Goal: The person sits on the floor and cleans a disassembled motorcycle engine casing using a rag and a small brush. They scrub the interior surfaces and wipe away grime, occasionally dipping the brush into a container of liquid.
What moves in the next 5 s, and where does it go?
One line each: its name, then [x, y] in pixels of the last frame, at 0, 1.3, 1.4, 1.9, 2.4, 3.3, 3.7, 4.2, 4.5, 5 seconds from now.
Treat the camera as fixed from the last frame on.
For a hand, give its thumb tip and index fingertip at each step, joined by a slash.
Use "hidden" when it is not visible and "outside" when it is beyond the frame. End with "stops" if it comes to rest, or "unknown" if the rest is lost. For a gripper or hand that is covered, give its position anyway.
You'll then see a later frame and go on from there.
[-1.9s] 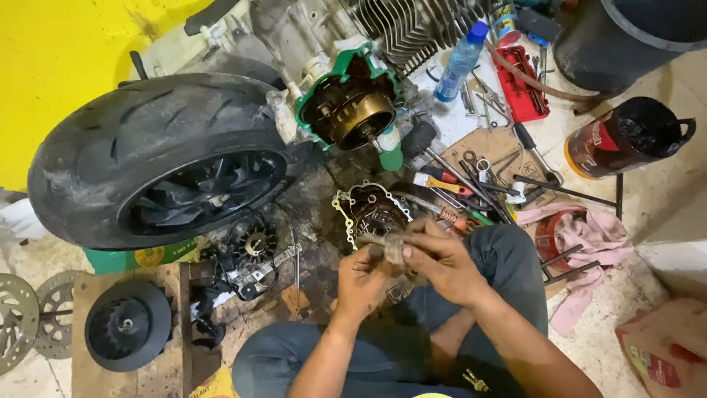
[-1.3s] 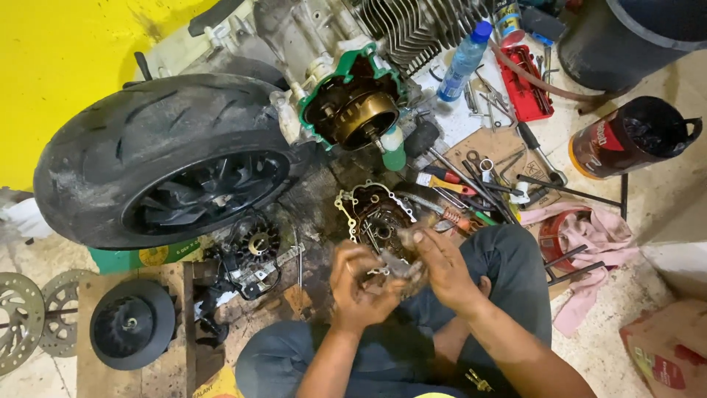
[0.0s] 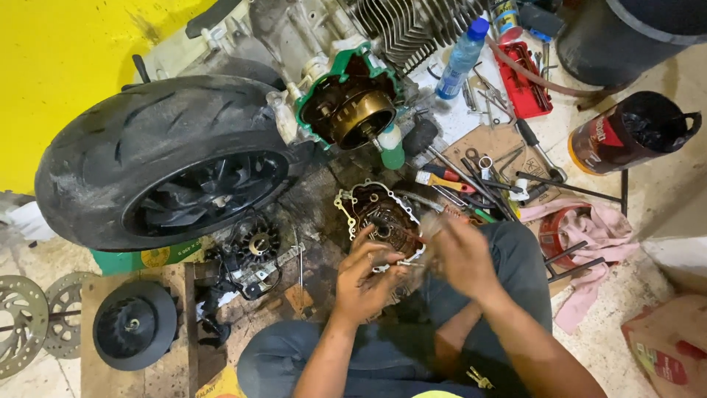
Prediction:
dirty grey rag: [431, 245] [434, 266] [432, 263] [507, 135] [494, 146] [523, 170] [516, 241] [517, 267] stops
small metal bushing: [387, 260] [414, 263] [417, 257] [503, 113] [488, 128] hidden hidden hidden hidden hidden
left hand: [405, 264]/[400, 258] [412, 266]/[412, 262] [410, 262]/[413, 250] [355, 240]/[343, 230] [363, 244]/[352, 238] [353, 237]/[347, 229] [360, 242]/[360, 241] [361, 236]/[361, 237] [372, 230]/[368, 226] [376, 233]/[375, 223]
right hand: [432, 233]/[433, 244] [425, 273]/[423, 262] [426, 263]/[420, 256] [505, 109]/[506, 110] [486, 132]/[492, 127] [510, 160]/[522, 152] [479, 262]/[482, 249] [443, 267]/[449, 239] [419, 257]/[420, 236] [415, 258]/[424, 251]

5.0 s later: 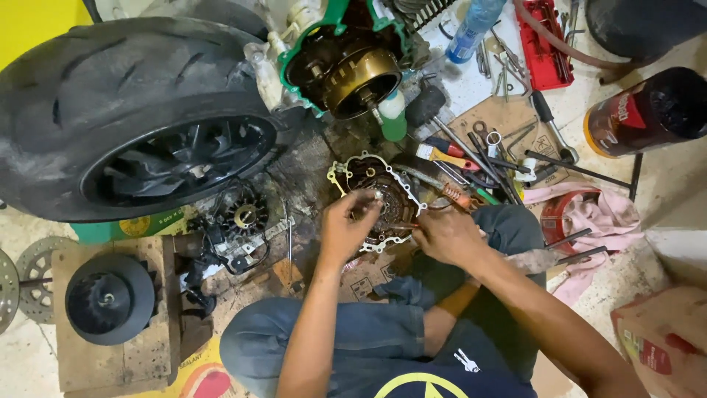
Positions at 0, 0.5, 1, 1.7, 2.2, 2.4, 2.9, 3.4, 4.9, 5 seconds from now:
red-handled utility knife: [413, 227] [417, 211] [421, 195] [423, 200] [418, 211] [424, 209] [433, 205] [433, 182] [417, 200] [418, 204]
small metal bushing: [377, 197] [374, 206] [380, 205] [380, 211] [385, 214] [384, 213] [377, 208] [378, 206] [372, 213] [374, 213]
left hand: [377, 209]/[376, 199] [382, 212]/[380, 208] [385, 214]/[379, 207] [386, 219]/[384, 219] [380, 221]/[394, 213] [379, 217]/[388, 212] [370, 212]/[376, 210] [387, 218]/[386, 208] [381, 222]/[388, 220] [384, 225]/[390, 222]
right hand: [416, 235]/[426, 228] [431, 223]/[425, 221] [433, 205]/[428, 194] [432, 202]/[434, 198] [422, 212]/[425, 204] [433, 210]/[436, 202] [439, 200]/[442, 199] [441, 195]/[430, 193] [413, 203]/[430, 200] [412, 208]/[427, 205]

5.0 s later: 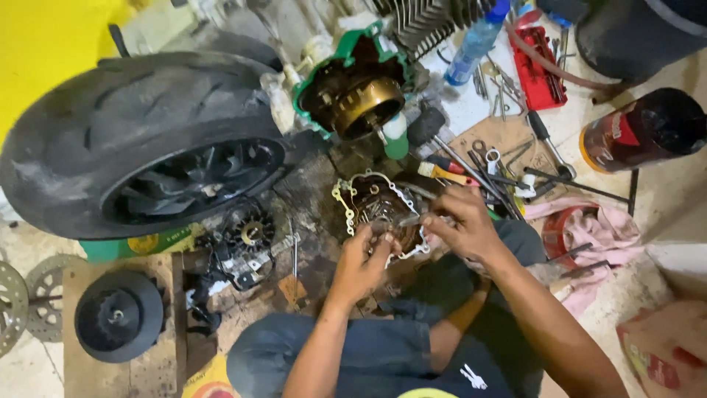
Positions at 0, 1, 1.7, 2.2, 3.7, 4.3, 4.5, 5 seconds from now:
left hand: [389, 239]/[395, 237] [380, 233]/[395, 234] [391, 242]/[401, 237] [385, 237]/[401, 238] [385, 230]/[384, 213] [385, 228]/[375, 213] stops

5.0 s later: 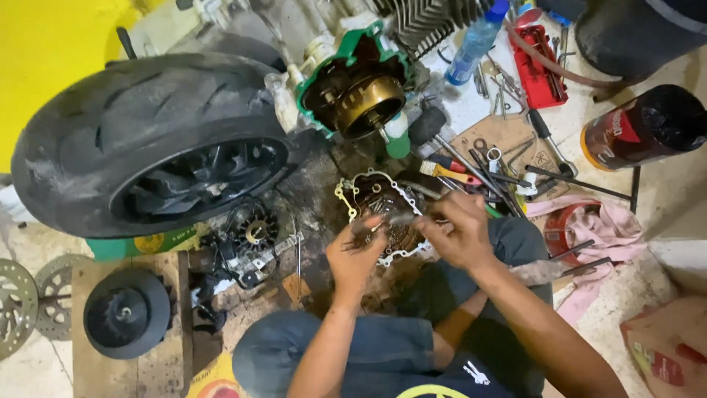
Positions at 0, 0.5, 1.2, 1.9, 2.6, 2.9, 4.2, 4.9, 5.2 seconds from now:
dirty grey rag: [536, 272] [536, 272] [536, 272] [479, 254] [436, 280] [422, 285] [451, 273] [416, 296] [433, 243]
red-handled utility knife: [413, 220] [412, 225] [408, 223] [420, 253] stops
small metal bushing: [376, 224] [374, 229] [361, 219] [372, 214] [408, 248] [405, 249] [407, 247] [410, 261] [436, 217]
left hand: [383, 231]/[376, 219] [384, 232]/[377, 225] [364, 226]/[364, 217] [375, 225]/[374, 207] [413, 255]/[412, 250] [412, 253]/[413, 250] [421, 249]/[418, 249] [417, 264]/[408, 262] [407, 243]/[406, 238]
right hand: [413, 216]/[428, 217] [408, 224]/[427, 224] [421, 237]/[407, 222] [499, 273]/[501, 258] [425, 254]/[431, 258] [433, 257]/[427, 247] [442, 219]/[438, 208] [413, 270]/[401, 259] [432, 223]/[429, 219]

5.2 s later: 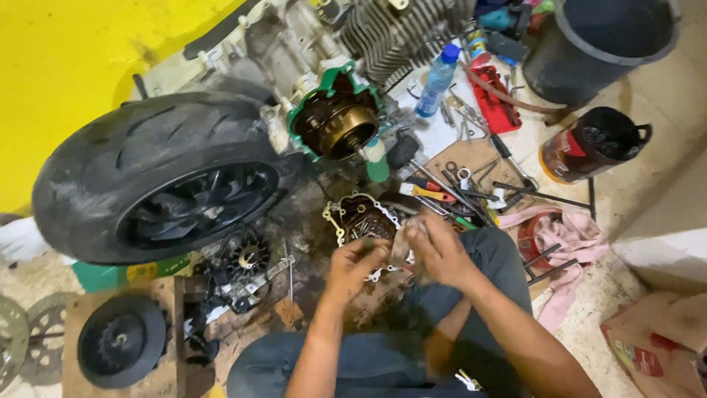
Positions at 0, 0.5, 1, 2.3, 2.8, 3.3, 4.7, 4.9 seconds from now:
dirty grey rag: [407, 243] [476, 180] [474, 144] [480, 241] stops
red-handled utility knife: [401, 265] [401, 265] [401, 265] [392, 260] [396, 255] [399, 257] [402, 252] [399, 241]
small metal bushing: [411, 227] [494, 147] [472, 126] hidden hidden hidden hidden hidden
left hand: [387, 253]/[386, 249] [336, 233]/[337, 225] [347, 248]/[348, 241] [362, 237]/[360, 237] [361, 232]/[362, 232] [360, 225]/[357, 222] [368, 248]/[360, 240] [368, 247]/[358, 238]
right hand: [408, 231]/[405, 230] [495, 150]/[489, 143] [475, 123]/[474, 127] [405, 284]/[407, 264] [399, 283]/[398, 264] [401, 273]/[398, 258] [412, 256]/[409, 253] [409, 248]/[402, 243]

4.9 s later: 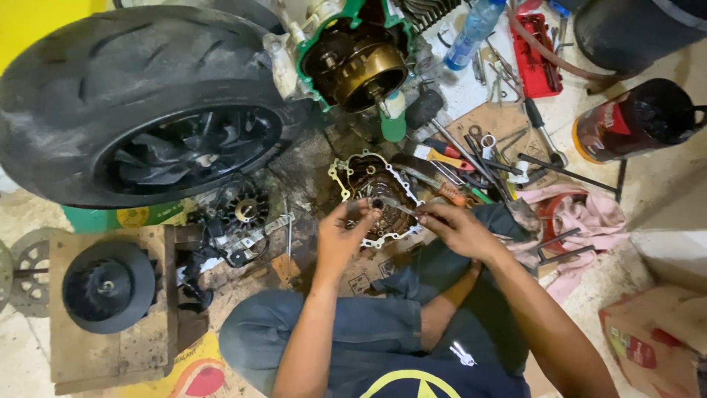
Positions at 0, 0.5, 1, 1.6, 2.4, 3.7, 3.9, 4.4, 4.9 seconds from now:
red-handled utility knife: [415, 213] [405, 204] [409, 210] [416, 204] [410, 208] [412, 204] [404, 205] [403, 217] [410, 203]
left hand: [380, 217]/[369, 206] [383, 222]/[375, 212] [380, 220]/[382, 214] [376, 221]/[381, 217] [378, 219]/[383, 218] [379, 228]/[386, 221] [382, 226]/[389, 224] [383, 230]/[385, 228] [386, 226]/[382, 219]
right hand: [424, 221]/[416, 214] [410, 208]/[408, 208] [409, 211]/[416, 211] [412, 207]/[423, 207] [410, 206]/[423, 205] [407, 207]/[422, 206] stops

